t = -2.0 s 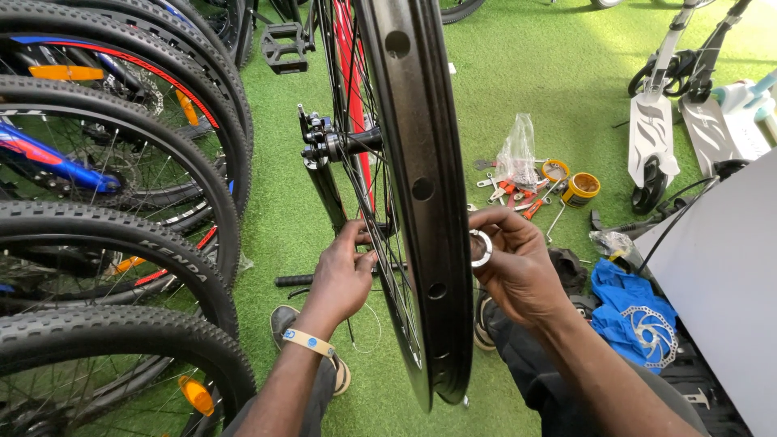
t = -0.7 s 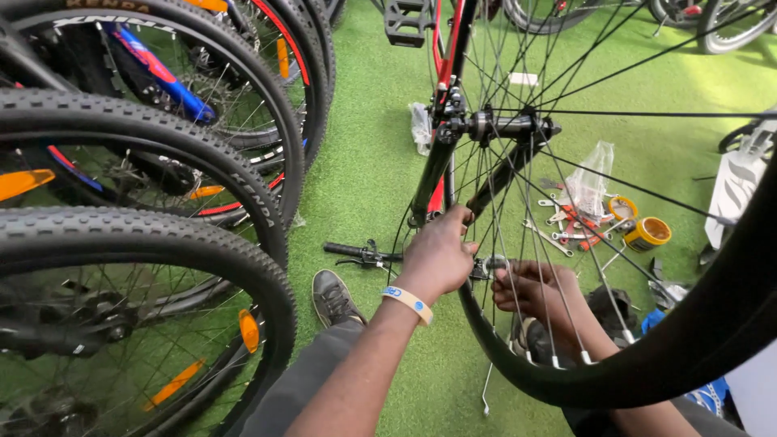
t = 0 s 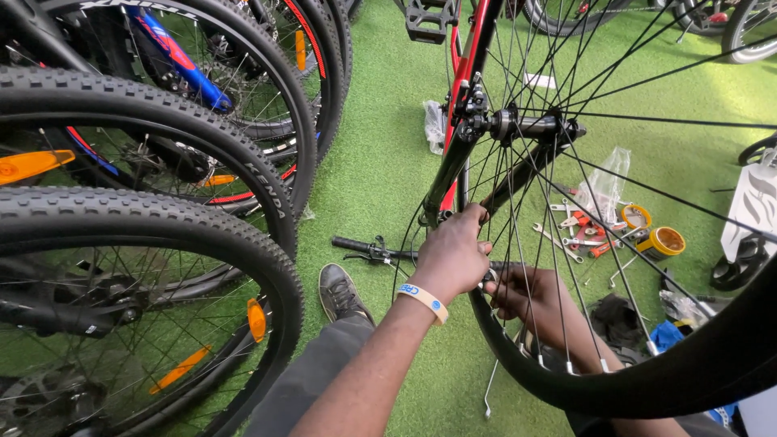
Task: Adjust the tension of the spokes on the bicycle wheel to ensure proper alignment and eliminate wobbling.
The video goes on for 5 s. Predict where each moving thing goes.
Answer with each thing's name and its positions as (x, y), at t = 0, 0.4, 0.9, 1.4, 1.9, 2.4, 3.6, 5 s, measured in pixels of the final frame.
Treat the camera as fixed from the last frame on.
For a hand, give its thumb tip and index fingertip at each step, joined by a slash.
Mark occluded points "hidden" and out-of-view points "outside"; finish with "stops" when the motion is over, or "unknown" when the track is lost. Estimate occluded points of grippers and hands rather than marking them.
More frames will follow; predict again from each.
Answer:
round silver spoke wrench: (487, 280) (486, 283) (481, 286) (488, 287) (489, 287) (515, 291) (489, 285) (477, 286)
left hand: (489, 247)/(488, 222) (482, 271)/(477, 257) (481, 285)/(470, 269) (497, 296)/(479, 272) (487, 261)/(497, 244) (488, 266)/(492, 266) (481, 276)/(481, 277) (493, 326)/(491, 303)
right hand: (486, 287)/(491, 292) (487, 293)/(492, 296) (480, 289)/(482, 275) (479, 292)/(473, 267) (498, 287)/(505, 276) (520, 287)/(525, 280) (482, 296)/(490, 282) (478, 283)/(471, 280)

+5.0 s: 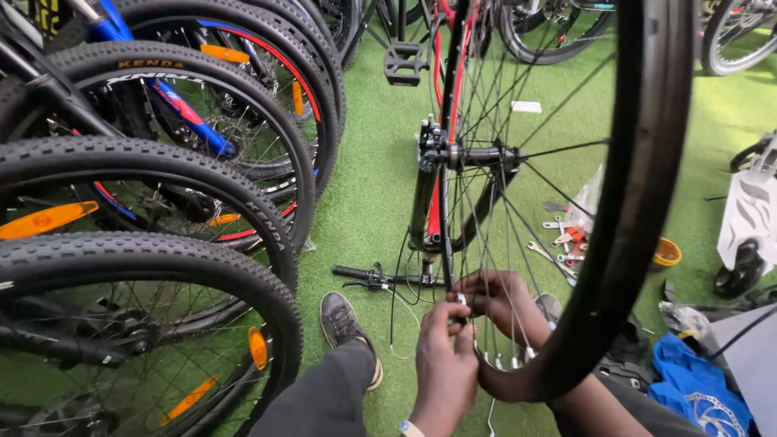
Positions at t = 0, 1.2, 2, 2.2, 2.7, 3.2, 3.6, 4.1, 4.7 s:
black spoked bicycle wheel without tire: (510, 160) (509, 162) (528, 168) (528, 168) (503, 162) stops
round silver spoke wrench: (461, 301) (445, 297) hidden hidden hidden hidden hidden hidden hidden
left hand: (472, 336)/(469, 314) (447, 309)/(443, 298) (440, 272)/(478, 273) (358, 245)/(375, 239) (378, 259)/(381, 265) (407, 261)/(406, 264) (416, 266)/(421, 268) (429, 271)/(430, 273) (447, 275)/(444, 270)
right hand: (462, 299)/(455, 296) (448, 299)/(450, 287) (572, 247)/(571, 240) (564, 250)/(572, 246) (568, 246)/(576, 242) stops

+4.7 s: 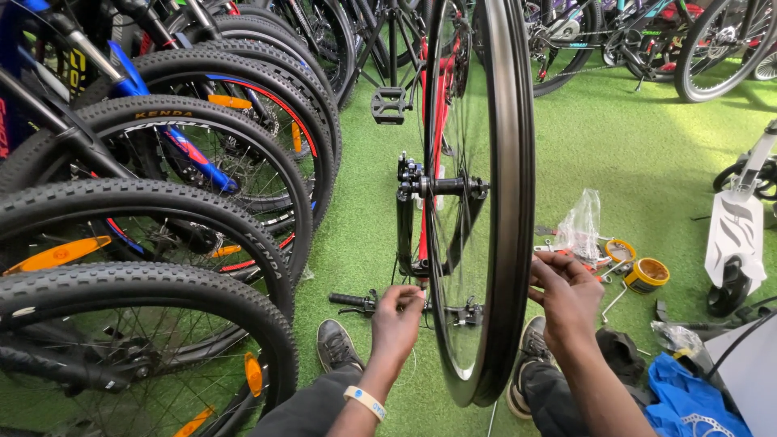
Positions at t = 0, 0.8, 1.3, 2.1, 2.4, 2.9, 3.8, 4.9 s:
black spoked bicycle wheel without tire: (467, 188) (472, 191) (472, 192) (474, 192) (487, 195) (503, 194) (501, 194) (482, 190)
round silver spoke wrench: hidden hidden hidden (516, 268) (520, 276) (509, 282) (499, 289) (476, 301)
left hand: (422, 294)/(420, 290) (431, 336)/(438, 304) (445, 316)/(441, 296) (446, 315)/(442, 298) (455, 319)/(448, 297) (425, 298)/(439, 244) (469, 289)/(448, 250) (461, 303)/(444, 287)
right hand: (528, 259)/(536, 258) (531, 260)/(537, 260) (527, 262)/(533, 260) (528, 268)/(531, 267) (523, 268)/(536, 266) (517, 285)/(522, 277) (508, 285)/(509, 282) (486, 300)/(486, 293)

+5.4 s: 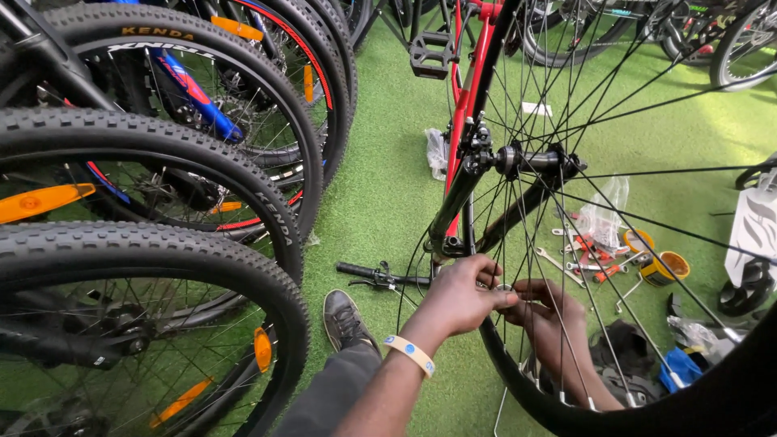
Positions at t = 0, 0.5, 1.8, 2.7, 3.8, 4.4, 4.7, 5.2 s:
round silver spoke wrench: (504, 295) (492, 297) (482, 304) (502, 294) (487, 306) stops
left hand: (518, 299)/(502, 275) (490, 275)/(495, 270) (475, 318)/(478, 310) (494, 311)/(487, 293) (478, 323)/(486, 300) (475, 323)/(486, 306) (477, 322)/(482, 310) (491, 327)/(485, 323)
right hand: (507, 299)/(516, 289) (498, 296)/(502, 292) (491, 307)/(486, 296) (508, 292)/(512, 284) (489, 319)/(497, 304) (490, 323)/(498, 311) (490, 320)/(493, 308) (497, 319)/(484, 301)

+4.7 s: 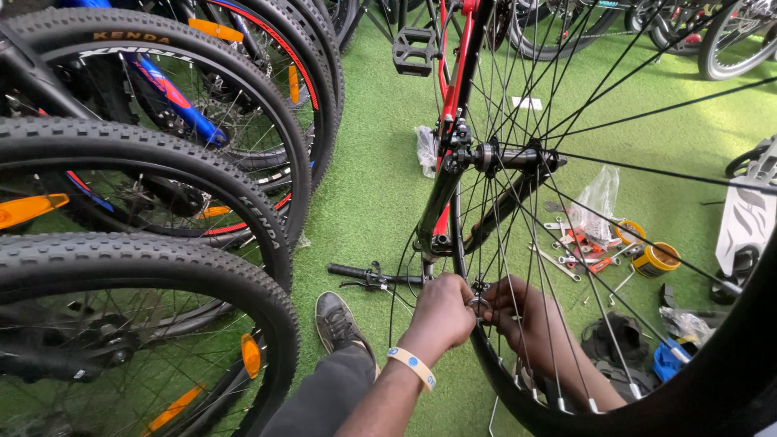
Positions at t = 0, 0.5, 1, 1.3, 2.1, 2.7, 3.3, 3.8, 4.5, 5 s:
round silver spoke wrench: (477, 307) (479, 306) (476, 298) (476, 303) (495, 300) (487, 306) (487, 313) (482, 309) stops
left hand: (468, 317)/(472, 305) (482, 322)/(476, 318) (482, 308)/(473, 292) (486, 303)/(471, 290) (469, 308)/(475, 290) (468, 313)/(474, 303) (472, 313)/(473, 302) (478, 316)/(473, 305) (460, 333)/(466, 316) (475, 328)/(467, 298)
right hand: (481, 315)/(484, 302) (489, 313)/(475, 296) (479, 324)/(472, 293) (480, 313)/(476, 295) (496, 300)/(490, 287) (489, 310)/(484, 296) (487, 316)/(479, 303) (487, 324)/(476, 297) (486, 312)/(475, 298) (482, 304)/(476, 293)

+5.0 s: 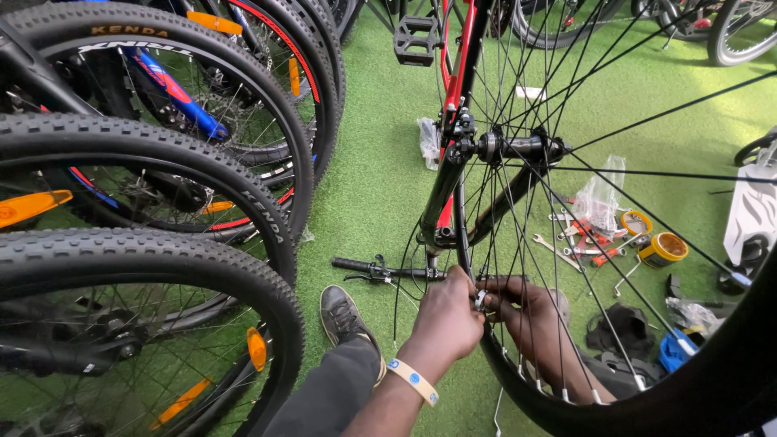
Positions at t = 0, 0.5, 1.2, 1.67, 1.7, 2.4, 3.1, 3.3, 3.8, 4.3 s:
black spoked bicycle wheel without tire: (532, 152) (531, 152) (533, 155) (533, 155) (534, 155) (533, 155) (542, 156) (549, 155) (536, 149) (529, 149)
left hand: (478, 323)/(470, 293) (485, 332)/(469, 284) (480, 309)/(481, 299) (475, 313)/(479, 296) (476, 313)/(478, 297) (477, 315)/(477, 303) (490, 316)/(485, 306) (493, 308)/(486, 304) (497, 311)/(485, 277) (353, 244)/(384, 251)
right hand: (485, 299)/(479, 288) (485, 292)/(480, 284) (496, 312)/(499, 298) (484, 311)/(488, 292) (484, 311)/(488, 293) (498, 307)/(484, 292) (495, 297)/(489, 287) (494, 294)/(493, 282) (542, 264)/(545, 250) (586, 251)/(582, 239)

